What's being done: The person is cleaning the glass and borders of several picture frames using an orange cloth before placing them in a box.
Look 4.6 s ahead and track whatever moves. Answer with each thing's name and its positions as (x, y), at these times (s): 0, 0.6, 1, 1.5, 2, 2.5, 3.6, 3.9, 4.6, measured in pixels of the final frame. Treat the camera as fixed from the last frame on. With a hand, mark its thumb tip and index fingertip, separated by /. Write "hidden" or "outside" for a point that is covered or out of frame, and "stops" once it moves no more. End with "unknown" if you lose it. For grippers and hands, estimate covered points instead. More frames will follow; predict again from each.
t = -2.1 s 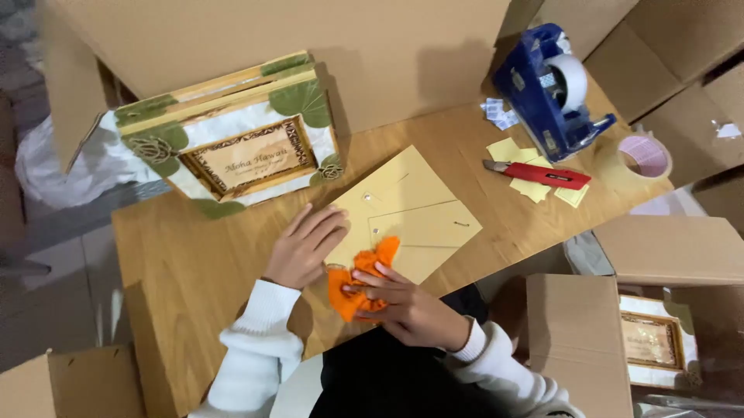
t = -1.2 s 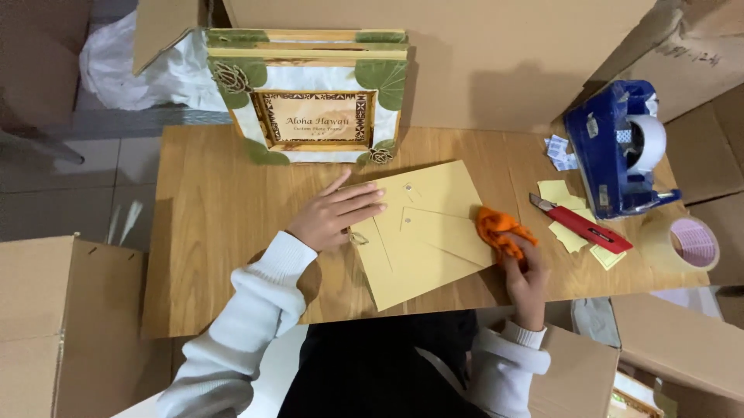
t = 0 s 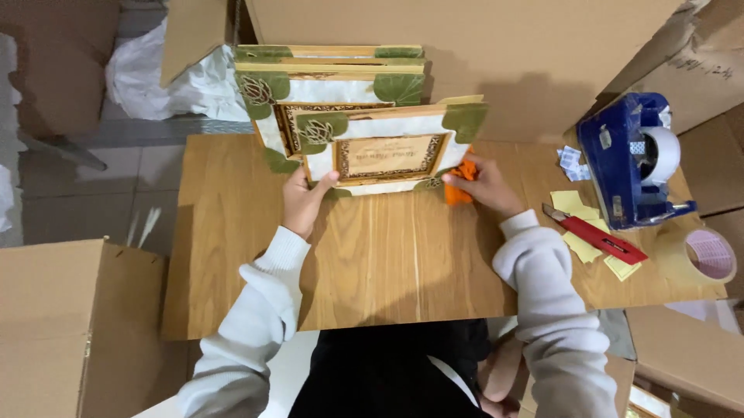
orange cloth: (460, 182) (486, 145) (516, 135) (479, 167) (477, 168) (492, 161) (417, 183) (411, 188) (408, 191)
leaf-cornered picture frame with yellow back: (389, 151) (418, 179) (446, 195) (385, 185) (389, 192) (400, 185) (318, 159) (329, 145) (335, 137)
left hand: (342, 170)/(330, 169) (347, 207)/(350, 175) (361, 219)/(383, 199) (327, 193)/(345, 183) (327, 186)/(304, 148) (331, 187)/(324, 165) (239, 163)/(221, 138) (259, 143)/(226, 114) (283, 153)/(247, 118)
right hand: (439, 180)/(444, 167) (467, 174)/(490, 141) (488, 163)/(503, 135) (482, 160)/(475, 133) (460, 157)/(472, 141) (478, 152)/(494, 141) (412, 207)/(411, 170) (406, 208)/(404, 163) (404, 213)/(403, 165)

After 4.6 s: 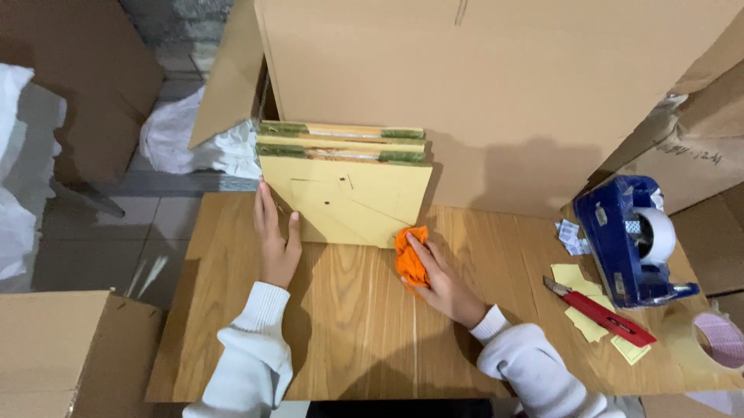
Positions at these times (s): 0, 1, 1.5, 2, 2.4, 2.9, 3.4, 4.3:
orange cloth: (410, 255) (458, 224) stops
leaf-cornered picture frame with yellow back: (343, 202) (336, 189) stops
leaf-cornered picture frame with yellow back: hidden outside outside outside outside outside outside (402, 311)
left hand: (293, 215)/(264, 184) (289, 209)/(256, 187) (282, 218)/(271, 209) (272, 217)/(265, 205) (267, 208)/(268, 201) (262, 213)/(260, 202) (265, 218)/(261, 206) (343, 266)/(347, 231)
right hand: (404, 278)/(405, 232) (477, 227)/(507, 192) outside outside outside outside outside (402, 274)/(400, 249)

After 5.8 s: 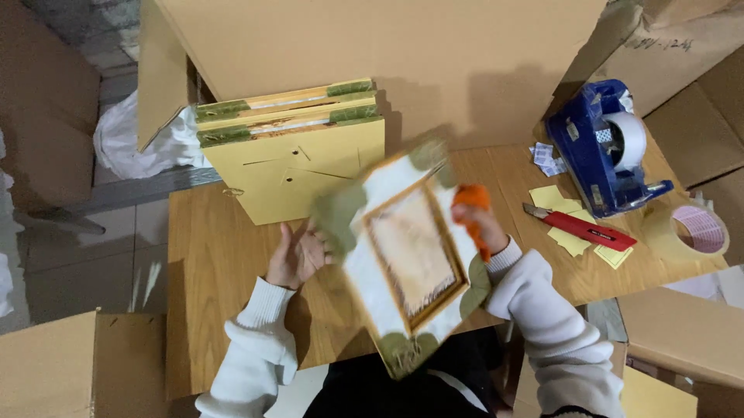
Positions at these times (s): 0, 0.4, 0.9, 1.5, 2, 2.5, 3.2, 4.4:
orange cloth: (473, 215) (467, 216) (486, 180) (474, 185) (490, 264) (496, 244) (446, 182) (422, 200)
leaf-cornered picture frame with yellow back: (410, 257) (411, 172) (374, 213) (396, 240) (415, 292) (413, 313) (391, 237) (406, 266)
left hand: (284, 229)/(323, 216) (346, 308)/(354, 231) (313, 257)/(313, 255) (353, 241)/(350, 249) (334, 274)/(360, 266) (347, 283)/(363, 282) (330, 236)/(318, 209) (347, 254)/(325, 226)
right hand: (439, 214)/(436, 200) (443, 186)/(453, 173) (508, 157)/(479, 147) (453, 180)/(463, 175) (507, 280)/(498, 277) (520, 254)/(495, 248) (438, 194)/(437, 168) (418, 209)/(420, 196)

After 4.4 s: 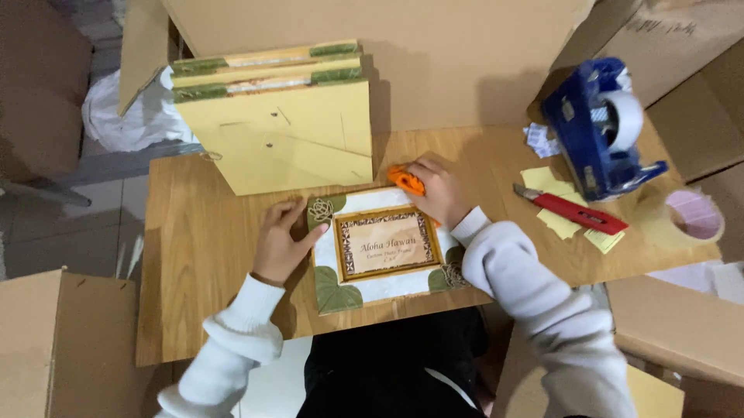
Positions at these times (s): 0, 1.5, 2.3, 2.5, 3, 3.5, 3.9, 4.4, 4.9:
orange cloth: (407, 180) (407, 177) (409, 155) (385, 184) (387, 207) (396, 211) (409, 197) (421, 201) (407, 186)
leaf-cornered picture frame with yellow back: (386, 245) (384, 245) (385, 247) (401, 265) (405, 270) (405, 271) (406, 268) stops
left hand: (325, 229)/(304, 200) (337, 211)/(342, 199) (322, 244)/(320, 199) (340, 254)/(339, 210) (343, 259)/(341, 216) (343, 259)/(350, 213) (353, 257)/(370, 228) (355, 249)/(364, 230) (348, 241)/(350, 215)
right hand: (403, 188)/(405, 175) (401, 190)/(401, 176) (424, 171)/(421, 151) (386, 213)/(383, 174) (406, 219)/(387, 214) (413, 231)/(397, 218) (408, 219)/(395, 195) (440, 232)/(416, 207) (416, 207)/(403, 187)

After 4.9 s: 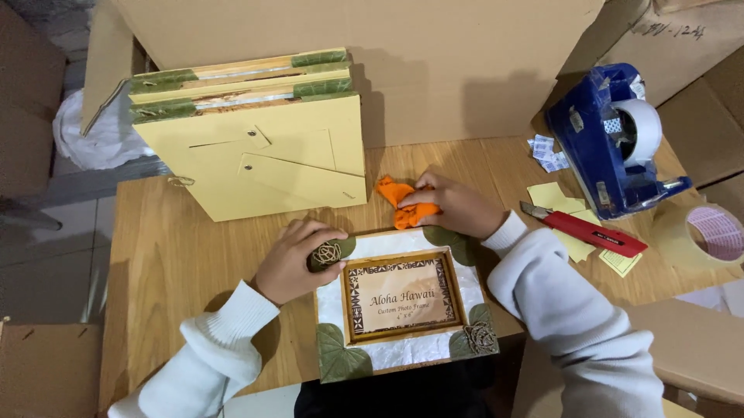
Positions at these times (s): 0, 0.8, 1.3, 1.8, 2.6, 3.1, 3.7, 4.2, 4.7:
orange cloth: (406, 202) (408, 192) (412, 198) (441, 263) (427, 254) (428, 276) (349, 289) (319, 316) (342, 343)
leaf-cornered picture frame with yellow back: (401, 297) (400, 295) (372, 264) (373, 266) (372, 263) (373, 262) stops
left hand: (342, 267)/(344, 238) (351, 293)/(365, 273) (323, 247)/(331, 243) (325, 246)/(333, 242) (325, 245)/(332, 242) (329, 245)/(335, 242) (334, 248)/(333, 245) (335, 250)/(333, 245) (332, 247)/(340, 235)
right hand: (416, 225)/(402, 203) (419, 212)/(405, 197) (424, 218)/(417, 206) (463, 283)/(448, 275) (432, 283)/(421, 266) (436, 300)/(431, 292) (353, 321)/(359, 315) (334, 340)/(318, 348) (351, 360)/(348, 359)

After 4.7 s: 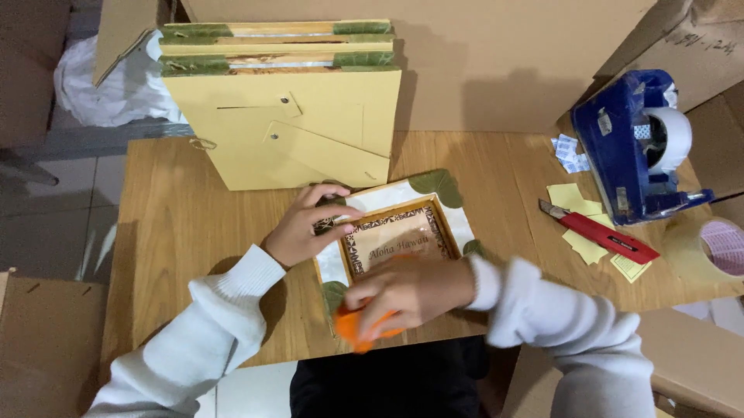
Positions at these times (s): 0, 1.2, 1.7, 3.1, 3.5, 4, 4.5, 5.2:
orange cloth: (360, 323) (341, 241) (338, 253) (388, 210) (362, 217) (359, 218) (363, 181) (348, 198)
leaf-cornered picture frame with yellow back: (396, 246) (406, 258) (406, 257) (407, 258) (405, 259) (405, 259) (411, 247) (409, 246)
left hand: (351, 227)/(360, 215) (316, 202)/(355, 184) (318, 205)/(354, 190) (350, 259)/(349, 191) (350, 269)/(351, 184) (350, 259)/(343, 194) (317, 208)/(325, 192) (358, 222)/(348, 193)
right hand: (369, 340)/(364, 339) (353, 262)/(334, 253) (355, 274)/(344, 252) (388, 221)/(389, 228) (360, 236)/(356, 234) (368, 227)/(354, 224) (382, 209)/(366, 190) (366, 225)/(357, 220)

